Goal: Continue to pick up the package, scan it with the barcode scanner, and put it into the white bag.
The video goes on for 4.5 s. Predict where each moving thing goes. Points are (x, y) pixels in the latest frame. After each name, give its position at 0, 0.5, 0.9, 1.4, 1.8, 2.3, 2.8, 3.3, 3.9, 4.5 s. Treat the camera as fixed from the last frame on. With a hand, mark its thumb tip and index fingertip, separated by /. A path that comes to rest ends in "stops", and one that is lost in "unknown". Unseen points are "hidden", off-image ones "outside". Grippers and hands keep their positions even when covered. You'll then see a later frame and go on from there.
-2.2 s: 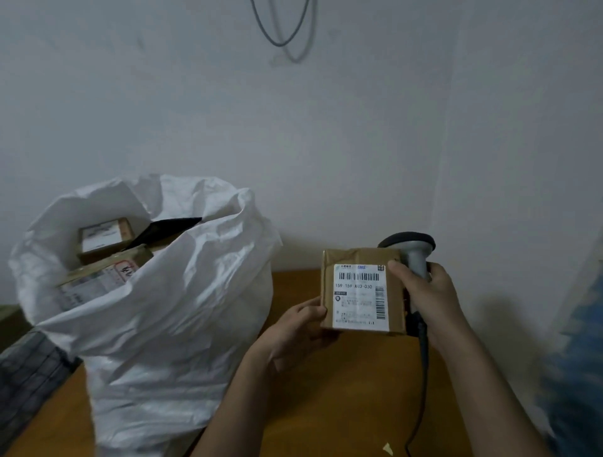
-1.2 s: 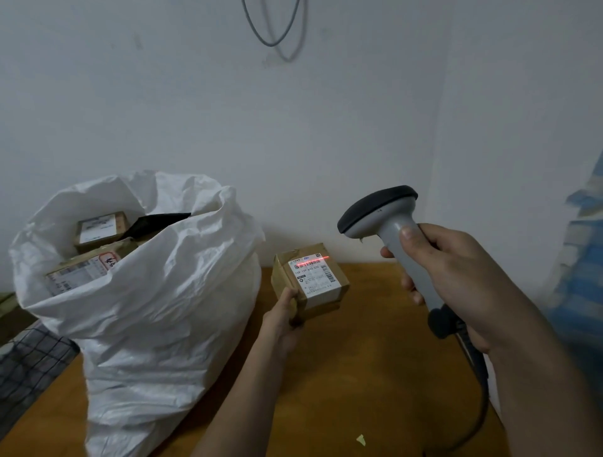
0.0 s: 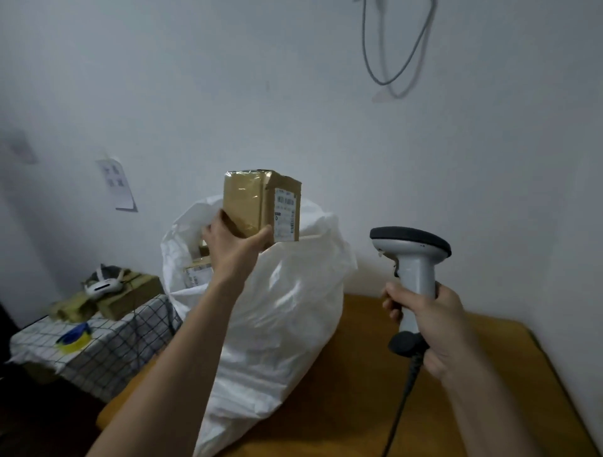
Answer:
small cardboard box with white label: (262, 206) (247, 219) (239, 218) stops
gray corded barcode scanner: (414, 270) (337, 227) (334, 231) (352, 205) (343, 213) (285, 208) (290, 212) (285, 215) (298, 207) (315, 211)
large white woven bag: (269, 320) (269, 320) (245, 301) (235, 299) (230, 291) (215, 283) (229, 285) (211, 275) (234, 272) (235, 260)
left hand: (272, 227)/(238, 212) (237, 222)/(236, 208) (255, 260)/(255, 260) (266, 275)/(271, 245) (245, 216)/(249, 218) (208, 190)/(211, 193) (176, 232)/(170, 251) (177, 208)/(174, 212) (212, 217)/(201, 222) (191, 188)/(193, 193)
right hand: (384, 287)/(386, 290) (313, 237)/(330, 232) (310, 243)/(334, 235) (319, 214)/(351, 204) (305, 218)/(343, 209) (258, 225)/(282, 203) (264, 222)/(296, 209) (259, 224)/(291, 213) (270, 218)/(303, 205) (297, 222)/(314, 214)

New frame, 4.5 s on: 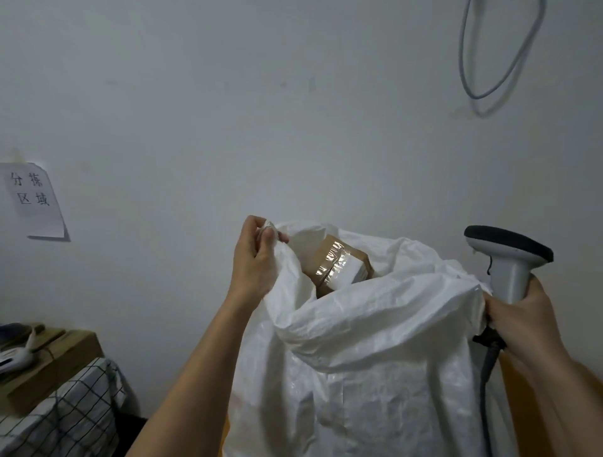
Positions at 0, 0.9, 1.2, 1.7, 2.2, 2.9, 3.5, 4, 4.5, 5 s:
gray corded barcode scanner: (509, 269) (481, 270) (535, 222) (486, 237) (469, 254) (495, 199) (504, 194) (512, 191) (512, 203) (517, 226)
large white woven bag: (367, 356) (357, 360) (356, 338) (350, 346) (362, 348) (349, 319) (339, 322) (337, 321) (340, 330) (339, 348)
left hand: (268, 225)/(272, 234) (268, 276)/(264, 287) (219, 236)/(224, 242) (265, 271)/(256, 276) (284, 238)/(271, 243) (241, 187)/(242, 197) (237, 202)/(238, 211) (230, 201)/(232, 210) (209, 213)/(214, 223) (218, 226)/(203, 232)
right hand: (467, 284)/(493, 272) (450, 282)/(461, 282) (469, 241)/(523, 218) (436, 261)/(473, 233) (439, 276)/(457, 255) (443, 219)/(486, 198) (444, 210)/(495, 192) (449, 204)/(500, 193) (452, 215)/(504, 205) (457, 238)/(503, 233)

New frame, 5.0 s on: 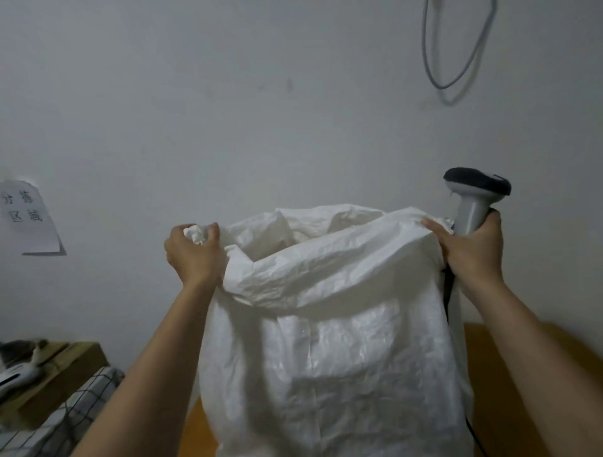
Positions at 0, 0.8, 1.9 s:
gray corded barcode scanner: (474, 202) outside (593, 455)
large white woven bag: (334, 332) (289, 360) (289, 360)
left hand: (212, 224)/(198, 230) (546, 221)/(527, 209) (535, 437)/(529, 430)
right hand: (424, 217)/(465, 209) outside outside

